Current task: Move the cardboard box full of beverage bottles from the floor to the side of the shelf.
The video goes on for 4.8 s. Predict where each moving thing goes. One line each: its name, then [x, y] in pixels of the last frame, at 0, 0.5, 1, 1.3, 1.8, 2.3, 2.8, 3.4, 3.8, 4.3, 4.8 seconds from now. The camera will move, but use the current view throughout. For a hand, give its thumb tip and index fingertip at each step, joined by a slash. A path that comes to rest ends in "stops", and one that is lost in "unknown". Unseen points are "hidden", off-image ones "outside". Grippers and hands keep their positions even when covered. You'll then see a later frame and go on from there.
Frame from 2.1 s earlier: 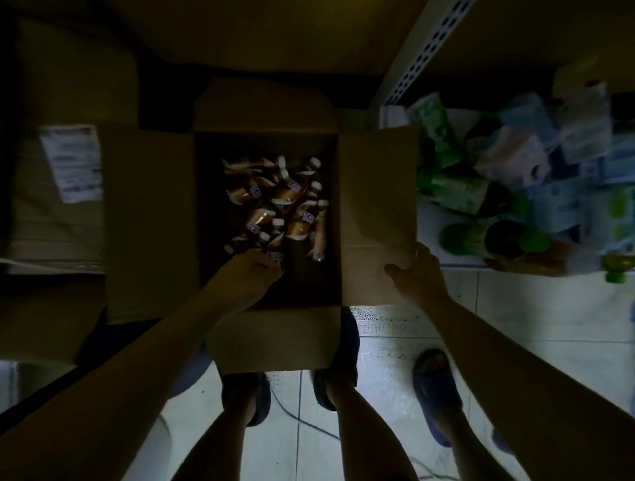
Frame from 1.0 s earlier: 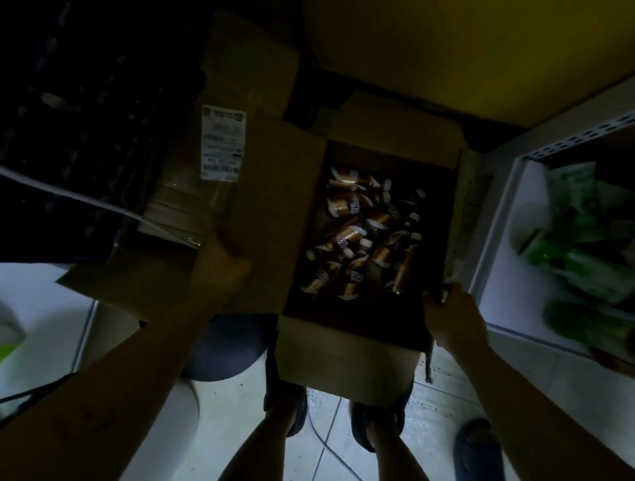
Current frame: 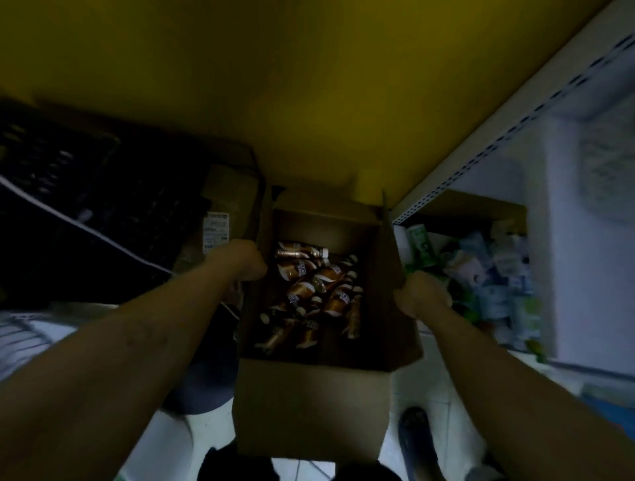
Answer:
open cardboard box: [319, 298] [337, 233] hidden hidden hidden hidden hidden outside outside outside outside
left hand: [258, 270]/[251, 271] outside/[17, 185] unknown
right hand: [397, 289]/[405, 300] outside unknown

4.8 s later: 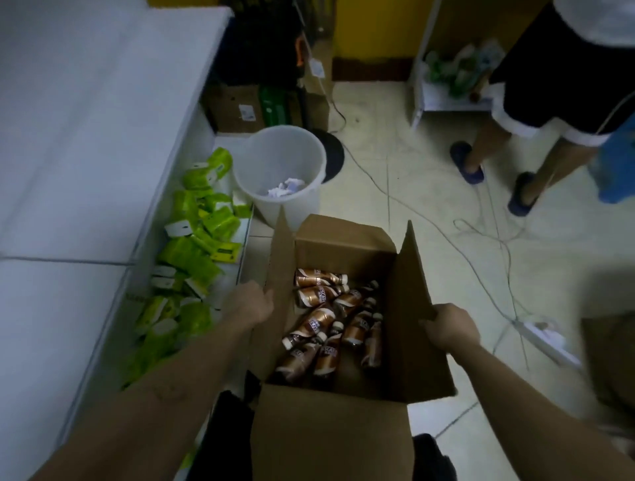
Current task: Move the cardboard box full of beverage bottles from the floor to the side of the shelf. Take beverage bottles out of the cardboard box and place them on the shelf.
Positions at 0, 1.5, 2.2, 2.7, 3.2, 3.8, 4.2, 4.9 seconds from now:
brown Nescafe bottle: [299, 360] [299, 360] [313, 350] [307, 331] [202, 354] outside outside outside
brown Nescafe bottle: [328, 352] [328, 352] [328, 354] [331, 332] [260, 327] outside outside outside
left hand: [271, 287]/[257, 304] [308, 369]/[306, 354] [314, 360]/[309, 343] [312, 343]/[311, 314] [231, 351]/[216, 299] outside outside outside
right hand: [424, 319]/[427, 322] [320, 375]/[328, 366] [320, 361]/[331, 356] [314, 351]/[328, 342] [243, 344]/[260, 318] outside outside outside

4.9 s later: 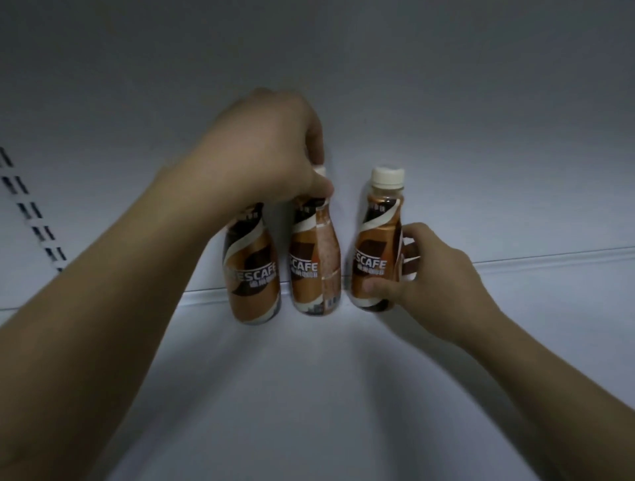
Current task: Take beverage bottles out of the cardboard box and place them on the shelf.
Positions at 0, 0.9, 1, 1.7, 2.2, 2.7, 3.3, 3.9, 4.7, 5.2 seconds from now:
brown Nescafe bottle: [377, 246] [357, 259] stops
brown Nescafe bottle: outside outside outside outside outside outside outside hidden hidden [552, 240]
left hand: [338, 185]/[326, 162] [546, 224]/[525, 157] outside unknown
right hand: [358, 285]/[387, 236] [510, 252]/[550, 138] [632, 283]/outside unknown

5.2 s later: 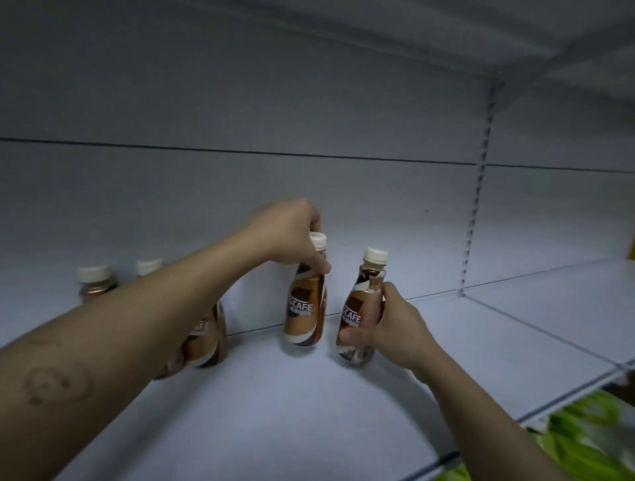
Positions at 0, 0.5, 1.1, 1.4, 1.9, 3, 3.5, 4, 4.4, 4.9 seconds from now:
brown Nescafe bottle: [307, 295] [240, 308] [242, 312] [241, 315] [241, 309] stops
brown Nescafe bottle: [362, 307] [273, 298] [274, 298] [272, 302] [279, 308] stops
left hand: [334, 269]/[318, 241] [255, 280]/[245, 257] [255, 297]/[244, 256] [255, 294]/[247, 251] [510, 396]/[503, 321] outside outside outside outside outside
right hand: [337, 335]/[361, 296] [258, 322]/[278, 287] [269, 332]/[281, 295] [262, 342]/[293, 297] [481, 407]/[526, 329] outside outside outside outside outside

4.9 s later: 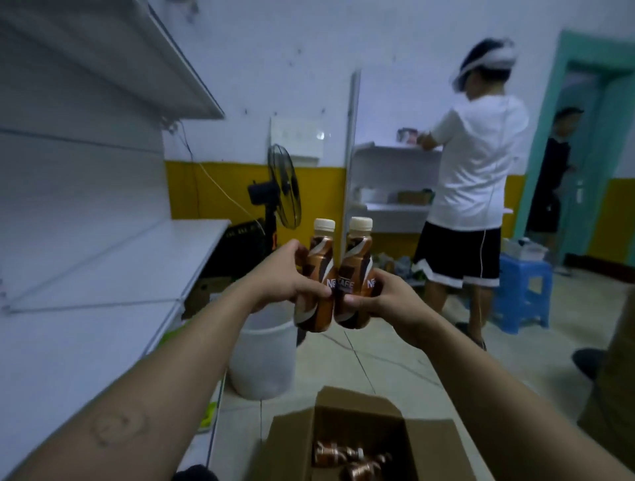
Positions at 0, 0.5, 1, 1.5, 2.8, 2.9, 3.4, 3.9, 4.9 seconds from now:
brown Nescafe bottle: [316, 278] [114, 282] outside outside hidden hidden hidden hidden hidden
brown Nescafe bottle: [355, 275] [180, 268] outside outside hidden hidden hidden hidden hidden
brown Nescafe bottle: [335, 454] [335, 454] [335, 454] [335, 454] [335, 454] [335, 454] [335, 454] [337, 453] [353, 376]
brown Nescafe bottle: [364, 469] [364, 469] [364, 469] [364, 469] [364, 469] [364, 469] [364, 469] [366, 461] [376, 372]
left hand: [332, 295]/[315, 253] [149, 254]/[136, 224] outside unknown
right hand: [343, 304]/[346, 281] [169, 314]/[171, 277] outside outside [379, 394]/[392, 354] [387, 414]/[397, 378] [365, 480]/[385, 476] [354, 450]/[358, 469] [368, 390]/[380, 375]

